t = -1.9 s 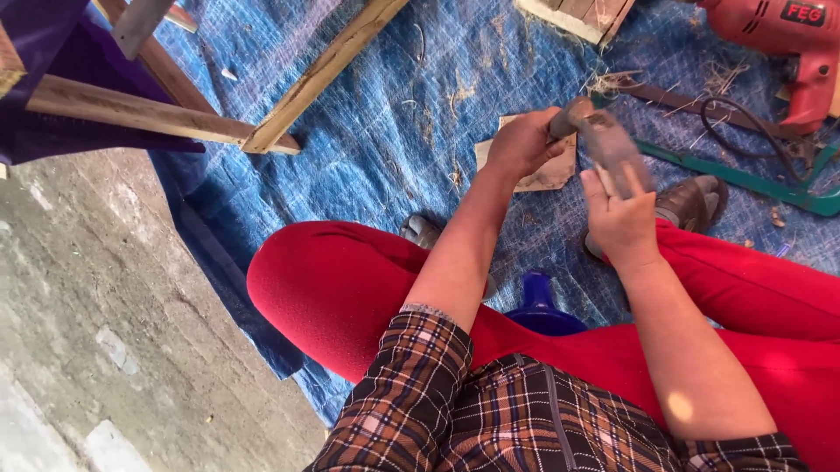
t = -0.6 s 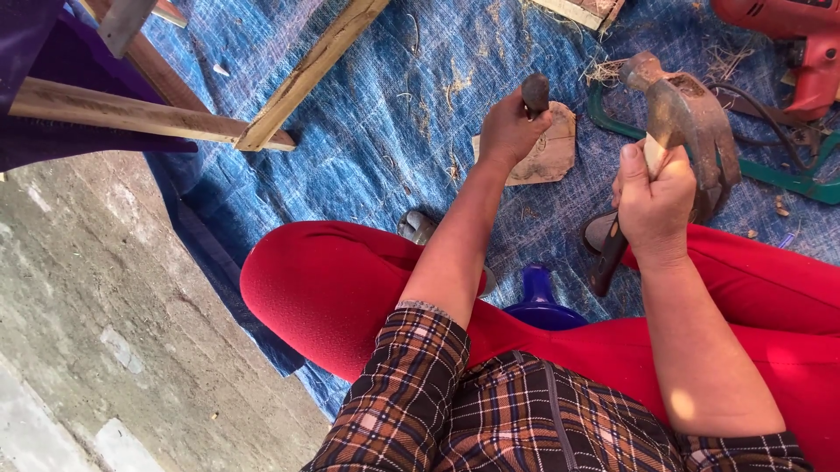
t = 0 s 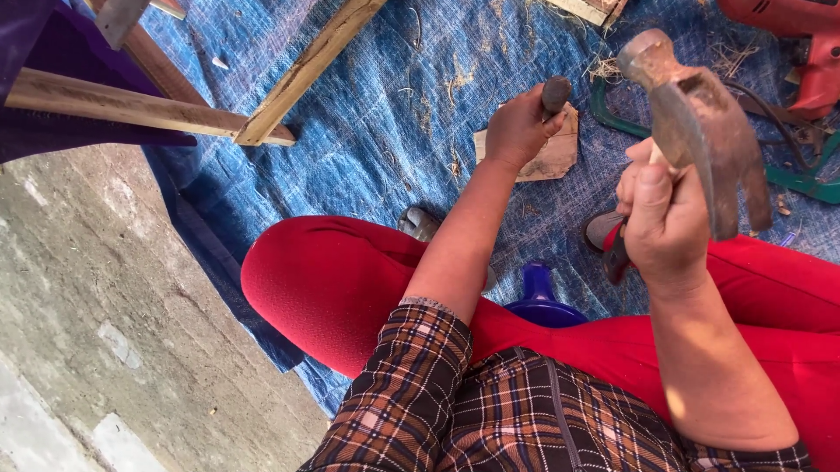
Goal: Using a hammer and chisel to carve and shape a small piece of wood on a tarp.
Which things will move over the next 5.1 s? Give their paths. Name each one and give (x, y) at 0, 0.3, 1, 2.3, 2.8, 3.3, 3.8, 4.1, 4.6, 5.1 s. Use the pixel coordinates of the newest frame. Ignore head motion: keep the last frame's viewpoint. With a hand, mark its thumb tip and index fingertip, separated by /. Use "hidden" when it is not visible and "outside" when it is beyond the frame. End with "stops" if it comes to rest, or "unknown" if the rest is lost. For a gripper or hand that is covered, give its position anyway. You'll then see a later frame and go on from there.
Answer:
claw hammer: (682, 131) (615, 132) (677, 125) (632, 143) (645, 147) (592, 126) (654, 113) (666, 109) stops
dark-handled chisel: (553, 98) (552, 101) (553, 99) (557, 116) (557, 112) (551, 109) (552, 97) stops
left hand: (561, 118)/(556, 103) (563, 119)/(553, 115) (565, 114)/(553, 109) (571, 134)/(550, 115) (573, 128)/(549, 114) (566, 130)/(567, 89) (563, 117)/(564, 82) (567, 110)/(565, 81) stops
right hand: (653, 163)/(637, 154) (594, 160)/(598, 148) (642, 150)/(639, 153) (602, 159)/(604, 114) (589, 162)/(608, 151) (577, 162)/(585, 153) (618, 144)/(627, 146) (629, 140)/(636, 140) stops

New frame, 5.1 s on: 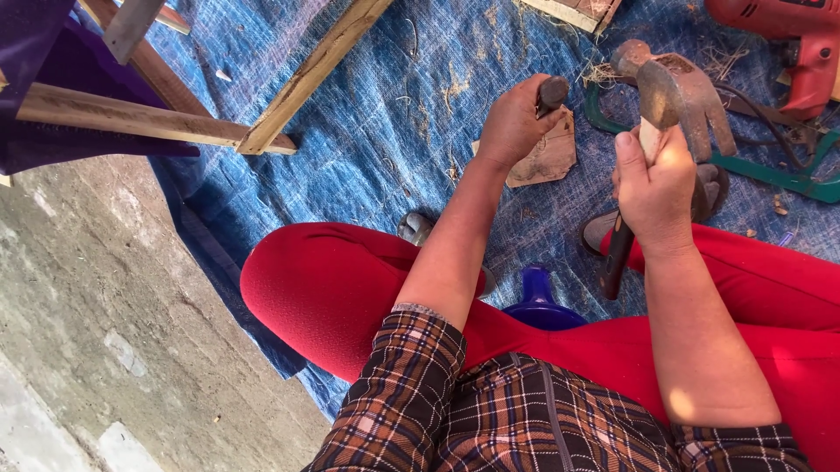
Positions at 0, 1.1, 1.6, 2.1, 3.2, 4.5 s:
claw hammer: (660, 110) (644, 127) (651, 132) (665, 133) (647, 110) (606, 138)
dark-handled chisel: (550, 96) (558, 110) (564, 104) (560, 96) (547, 103) (547, 128)
left hand: (564, 115)/(557, 89) (567, 124)/(565, 102) (567, 122)/(569, 105) (565, 117)/(565, 102) (556, 123)/(554, 96) (562, 150)/(548, 126)
right hand: (624, 140)/(632, 138) (614, 152)/(604, 131) (621, 161)/(603, 166) (630, 170)/(622, 129) (625, 139)/(627, 141) (599, 173)/(586, 172)

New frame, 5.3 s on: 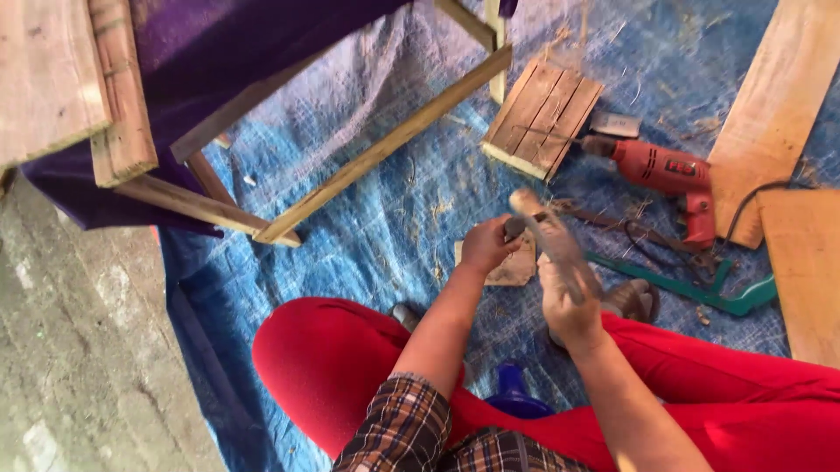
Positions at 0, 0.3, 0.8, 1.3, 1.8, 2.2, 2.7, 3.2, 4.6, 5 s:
claw hammer: (558, 249) (547, 238) (531, 240) (543, 235) (598, 227) (601, 228) (598, 225) (606, 226) (593, 222) (591, 224)
dark-handled chisel: (512, 229) (517, 229) (507, 228) (514, 225) (507, 209) (507, 206) (510, 205) (522, 216) (484, 205) (484, 207)
left hand: (526, 246)/(510, 236) (530, 241)/(510, 231) (526, 239)/(508, 230) (523, 238)/(519, 222) (520, 224)/(509, 204) (517, 220)/(508, 195) (518, 218)/(513, 200) (526, 226)/(523, 209) (492, 212)/(485, 204) (492, 213)/(486, 200)
right hand: (539, 259)/(540, 250) (537, 254)/(542, 264) (535, 258)/(534, 251) (530, 250)/(535, 254) (602, 243)/(580, 267) (604, 243)/(585, 259) (601, 240)/(583, 255) (605, 245)/(580, 261) (595, 240)/(576, 257) (594, 239)/(577, 257)

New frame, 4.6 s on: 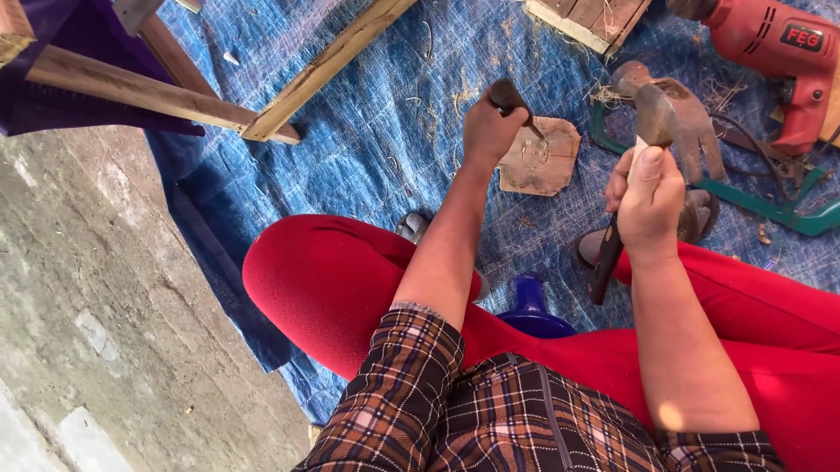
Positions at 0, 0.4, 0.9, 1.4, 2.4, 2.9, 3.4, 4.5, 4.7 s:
claw hammer: (655, 126) (651, 128) (653, 128) (655, 127) (653, 126) (656, 133) (609, 149) (656, 130) (656, 131)
dark-handled chisel: (512, 104) (512, 105) (515, 105) (525, 105) (538, 111) (552, 122) (553, 123) (524, 104) (523, 103)
left hand: (522, 113)/(513, 103) (521, 114)/(515, 96) (524, 116)/(519, 96) (532, 119)/(528, 103) (545, 127)/(542, 105) (554, 137)/(555, 114) (559, 144)/(556, 120) (533, 118)/(528, 101) (532, 115)/(528, 102)
right hand: (654, 150)/(623, 171) (653, 149)/(624, 171) (653, 149)/(624, 171) (654, 149)/(625, 170) (654, 149)/(625, 169) (651, 158)/(620, 179) (594, 165)/(589, 185) (655, 154)/(624, 181) (654, 155)/(624, 179)

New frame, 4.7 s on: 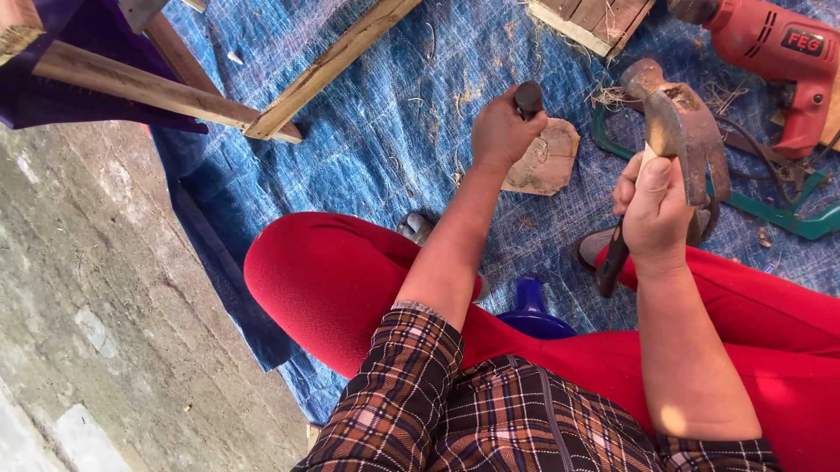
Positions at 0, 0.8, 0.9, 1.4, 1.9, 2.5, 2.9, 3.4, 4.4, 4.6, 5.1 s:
claw hammer: (665, 131) (664, 132) (664, 131) (662, 131) (660, 131) (654, 129) (657, 128) (657, 128) (601, 142) (628, 143) (615, 154)
dark-handled chisel: (529, 101) (532, 105) (534, 104) (539, 107) (542, 108) (550, 116) stops
left hand: (538, 114)/(533, 100) (542, 115)/(538, 100) (542, 115)/(538, 100) (547, 118)/(543, 107) (547, 120)/(546, 108) (553, 130)/(552, 115) (553, 131)/(552, 111) (551, 131)/(550, 114) (561, 135)/(546, 115) stops
right hand: (664, 155)/(632, 179) (664, 153)/(631, 174) (661, 154)/(631, 176) (660, 154)/(628, 178) (657, 153)/(626, 177) (651, 151)/(620, 177) (653, 150)/(624, 176) (655, 150)/(624, 178) (585, 161)/(600, 152) (611, 160)/(588, 199) (602, 171)/(581, 208)

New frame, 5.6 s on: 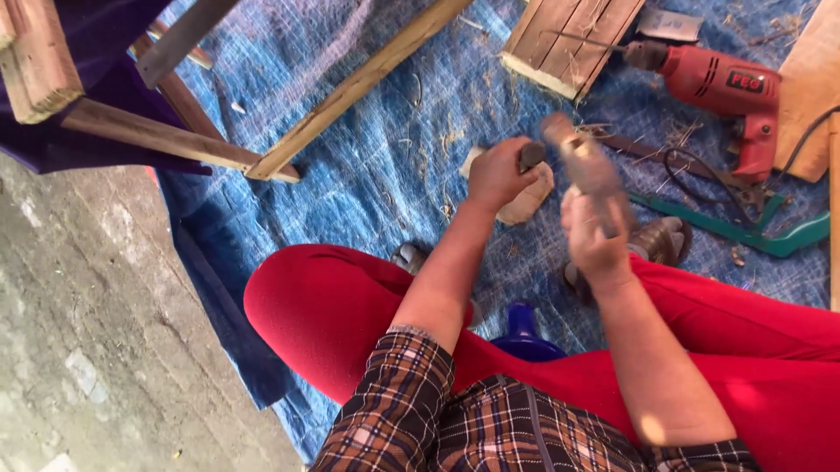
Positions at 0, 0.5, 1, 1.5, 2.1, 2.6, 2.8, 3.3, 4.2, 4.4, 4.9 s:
claw hammer: (591, 173) (633, 156) (616, 155) (618, 157) (614, 158) (620, 159) (620, 159) (703, 216) (699, 218) (691, 216) (567, 170)
dark-handled chisel: (530, 157) (529, 161) (528, 150) (524, 150) (519, 153) (519, 154) (522, 154) (510, 154) (517, 155) (516, 155) (528, 157)
small flat wood piece with cut corners: (522, 194) (507, 183) stops
left hand: (544, 171)/(529, 154) (521, 172)/(536, 158) (525, 167)/(535, 150) (524, 168)/(533, 150) (511, 169)/(523, 149) (515, 168)/(531, 151) (516, 167)/(533, 152) (509, 172)/(519, 148) (514, 170)/(525, 155) stops
right hand: (578, 193)/(574, 151) (629, 179)/(604, 199) (613, 176)/(593, 202) (617, 176)/(596, 203) (605, 177)/(584, 219) (624, 176)/(593, 208) (626, 178)/(593, 212) outside/(760, 183) (803, 187)/(771, 186) (784, 181)/(746, 179) (562, 191)/(561, 146)

